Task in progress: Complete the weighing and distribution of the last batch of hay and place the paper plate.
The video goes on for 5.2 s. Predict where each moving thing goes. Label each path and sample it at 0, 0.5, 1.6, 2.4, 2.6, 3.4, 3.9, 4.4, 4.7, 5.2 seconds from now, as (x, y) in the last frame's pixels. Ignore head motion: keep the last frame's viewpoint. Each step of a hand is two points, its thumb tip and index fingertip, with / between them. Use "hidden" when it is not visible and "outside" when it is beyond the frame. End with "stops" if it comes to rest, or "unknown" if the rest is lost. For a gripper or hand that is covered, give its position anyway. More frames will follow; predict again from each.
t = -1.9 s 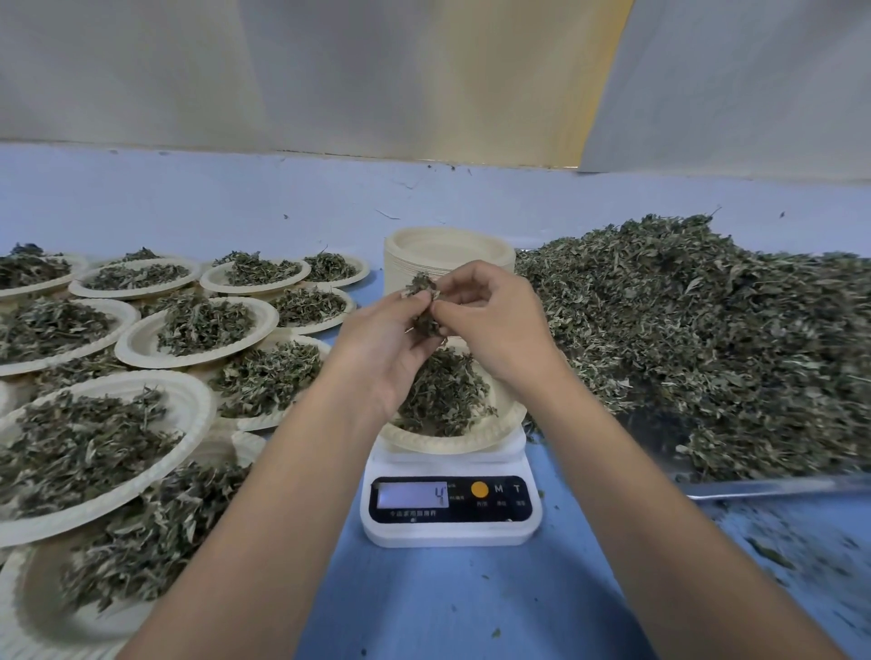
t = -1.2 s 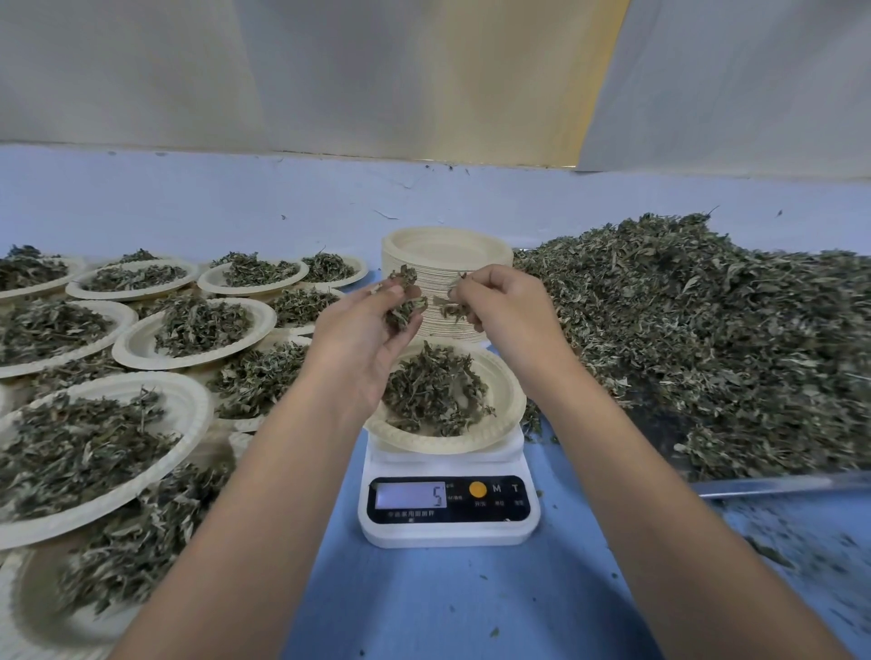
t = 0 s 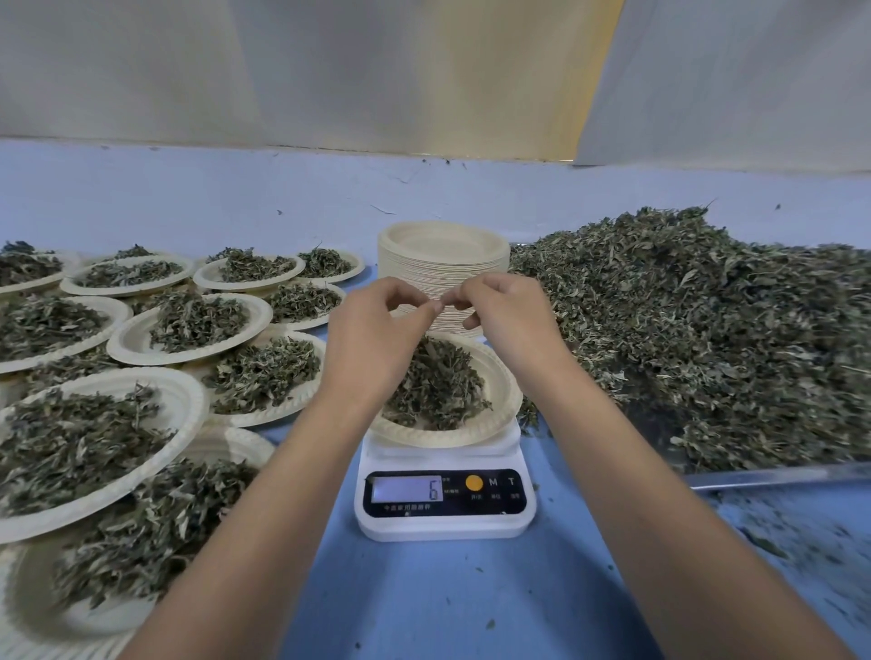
pinch of dried leaves: hidden hidden (585, 341) (427, 319) (427, 312) (560, 314) hidden hidden hidden hidden
left hand: (436, 292)/(433, 300) (475, 277)/(502, 282) (467, 287)/(495, 287) (364, 276)/(395, 275) (365, 275)/(396, 276) (475, 276)/(505, 280) (528, 286)/(558, 293) (425, 268)/(453, 267) (372, 283)/(399, 277) (368, 285)/(393, 278)
right hand: (459, 284)/(437, 296) (555, 308)/(536, 301) (590, 336)/(578, 326) (421, 294)/(431, 317) (424, 287)/(425, 308) (557, 298)/(560, 326) (613, 344)/(587, 316) (482, 300)/(468, 287) (425, 295)/(425, 298) (422, 326)/(423, 323)

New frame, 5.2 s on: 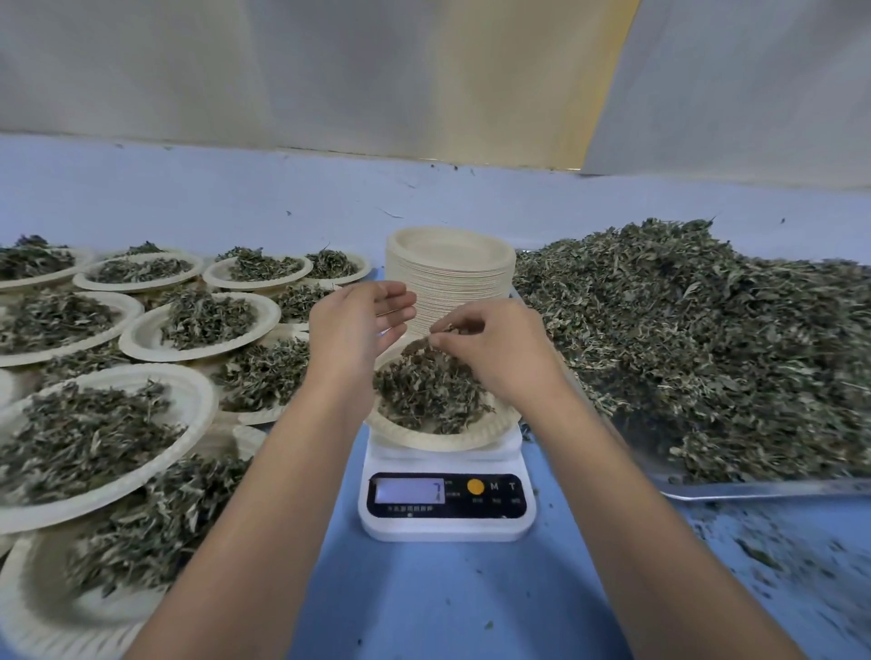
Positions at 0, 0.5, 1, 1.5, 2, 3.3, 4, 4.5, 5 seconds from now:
paper plate filled with dried leaves: (441, 393) (441, 393) (441, 393) (441, 393) (441, 393) (135, 271) outside outside outside
pinch of dried leaves: (427, 346) (502, 310) hidden hidden hidden hidden hidden hidden hidden
left hand: (377, 290)/(401, 284) (448, 286)/(473, 282) (530, 300)/(559, 302) (469, 286)/(495, 284) (358, 320)/(369, 303) (21, 258)/(40, 279) outside outside outside
right hand: (428, 331)/(429, 328) (499, 294)/(498, 291) (599, 338)/(604, 322) (541, 313)/(529, 301) (506, 324)/(491, 316) (213, 271)/(211, 270) (52, 234)/(41, 251) (76, 255)/(62, 266) (101, 258)/(93, 265)

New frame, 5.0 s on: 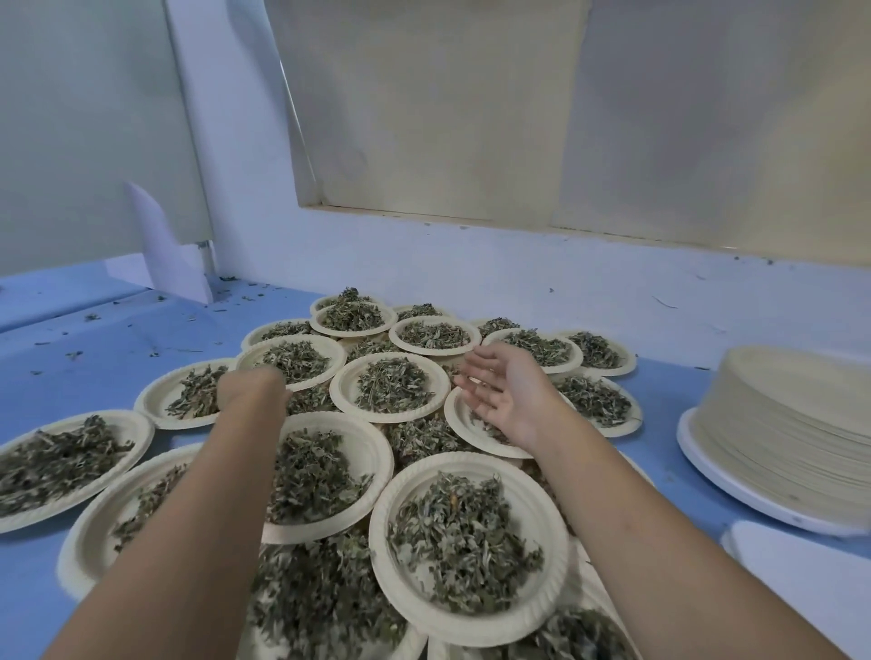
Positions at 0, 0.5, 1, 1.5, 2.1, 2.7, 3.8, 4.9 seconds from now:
beige paper plate: (808, 385) (808, 385) (808, 385) (808, 385) (813, 387) (827, 388) outside outside
left hand: (267, 372)/(258, 372) (617, 360)/(639, 360) (849, 412)/(867, 416) (766, 424)/(797, 425) (746, 431)/(783, 431) (750, 436)/(782, 435) (777, 509)/(802, 500) outside
right hand: (470, 353)/(460, 357) (747, 374)/(737, 373) outside/(843, 423) (868, 425)/(842, 424) outside/(842, 422) (860, 421)/(828, 405) outside outside

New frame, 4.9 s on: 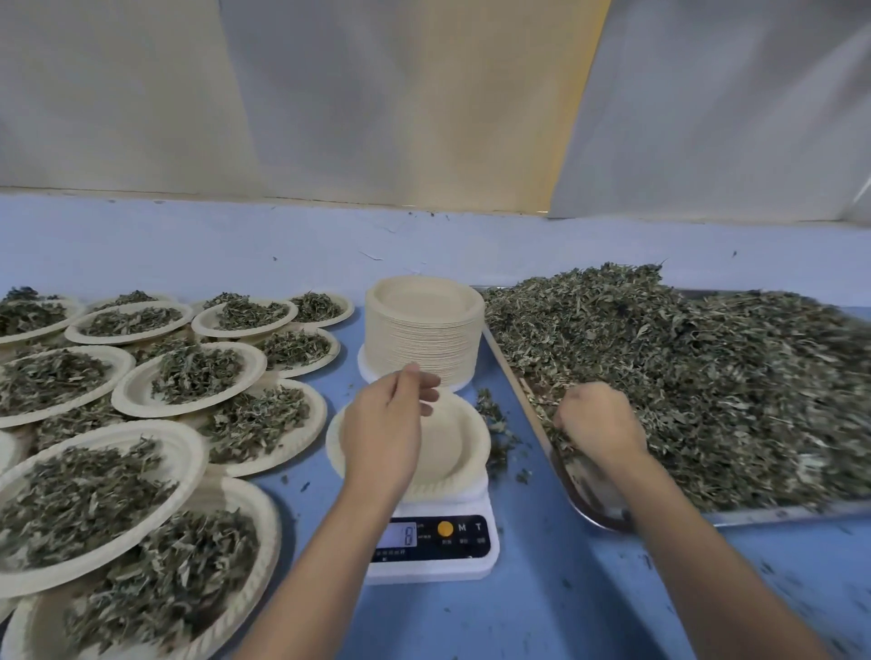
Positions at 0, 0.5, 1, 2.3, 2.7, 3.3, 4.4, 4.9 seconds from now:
handful of dried leaves: hidden hidden (566, 362) (552, 363) (450, 343) (409, 379) (429, 354) (415, 367)
left hand: (407, 361)/(443, 381) (484, 345)/(520, 362) (478, 342)/(516, 360) (419, 327)/(461, 344) (363, 315)/(406, 331) (351, 313)/(394, 329) (351, 320)/(395, 333) (350, 323)/(392, 336)
right hand: (578, 407)/(561, 419) (584, 373)/(591, 364) (554, 363)/(559, 345) (564, 330)/(563, 321) (451, 320)/(443, 312) (390, 384)/(387, 368) (427, 363)/(401, 347) (426, 364)/(392, 357)

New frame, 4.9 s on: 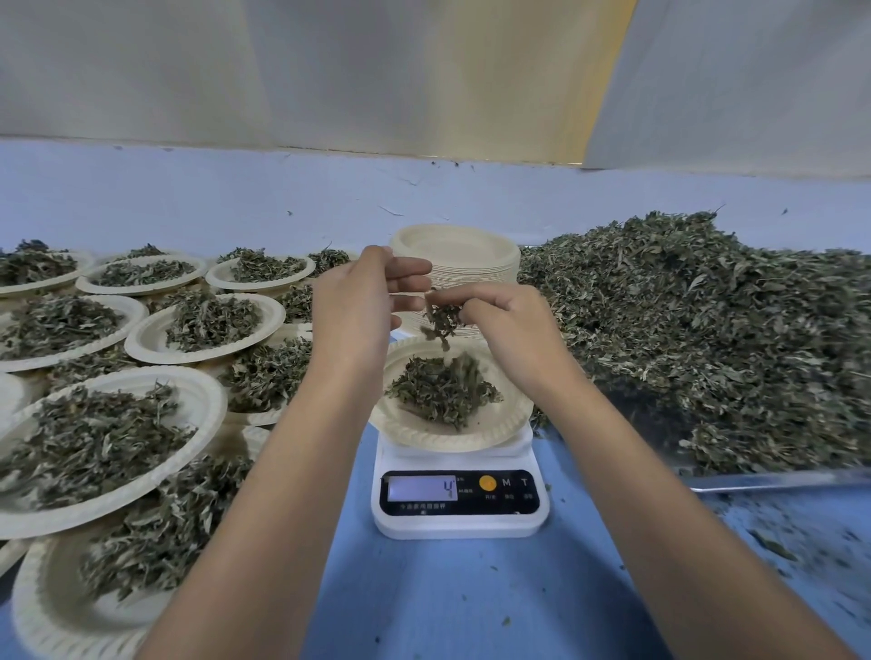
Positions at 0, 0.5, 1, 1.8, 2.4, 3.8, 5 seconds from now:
handful of dried leaves: (444, 320) (447, 387) (447, 387) (447, 387) (447, 387) hidden hidden
small tuft of dried leaves: hidden hidden hidden hidden (584, 336) (444, 339) hidden
left hand: (381, 252)/(430, 266) (375, 255)/(424, 267) (399, 262)/(447, 276) (492, 270)/(535, 285) (471, 265)/(516, 279) (382, 245)/(430, 253) (474, 251)/(520, 264)
right hand: (465, 305)/(428, 294) (472, 307)/(429, 300) (493, 297)/(470, 282) (571, 346)/(573, 339) (570, 342)/(572, 324) (446, 342)/(438, 319) (556, 348)/(544, 349)

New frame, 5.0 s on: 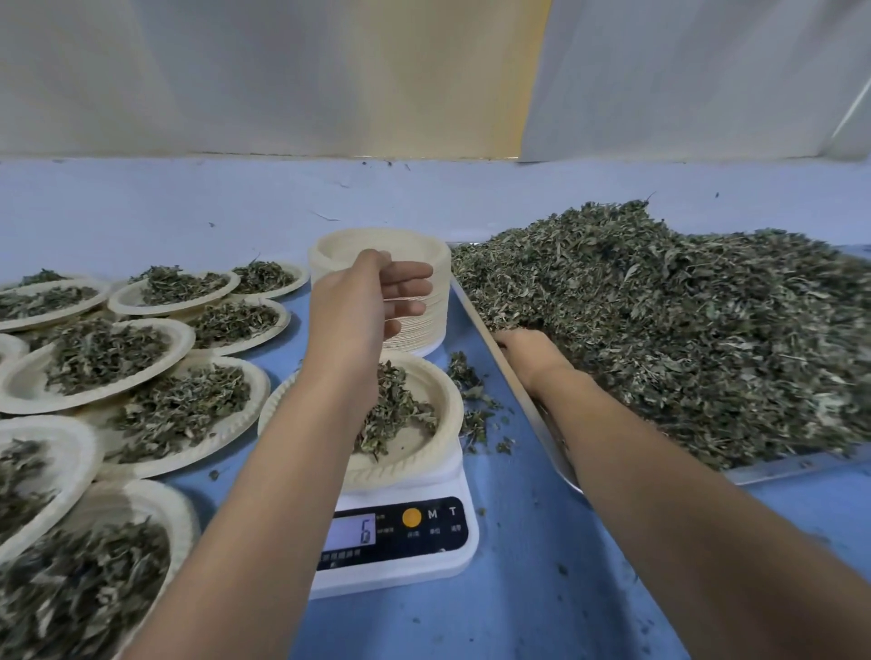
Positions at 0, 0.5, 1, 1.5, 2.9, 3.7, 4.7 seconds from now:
beige paper plate: (362, 418) (362, 418) (362, 418) (362, 418) (362, 418) (362, 418) (331, 404)
small bunch of dried leaves: hidden (512, 342) (515, 316) (363, 330) (521, 331) hidden hidden
left hand: (381, 258)/(431, 269) (368, 265)/(415, 274) (335, 268)/(386, 276) (263, 269)/(318, 278) (415, 272)/(465, 288) (324, 286)/(374, 293) (242, 386)/(223, 358)
right hand: (499, 351)/(488, 351) (516, 353)/(501, 360) (511, 296)/(503, 286) (361, 332)/(343, 306) (526, 330)/(513, 316) (460, 289)/(443, 282) (422, 336)/(410, 310)

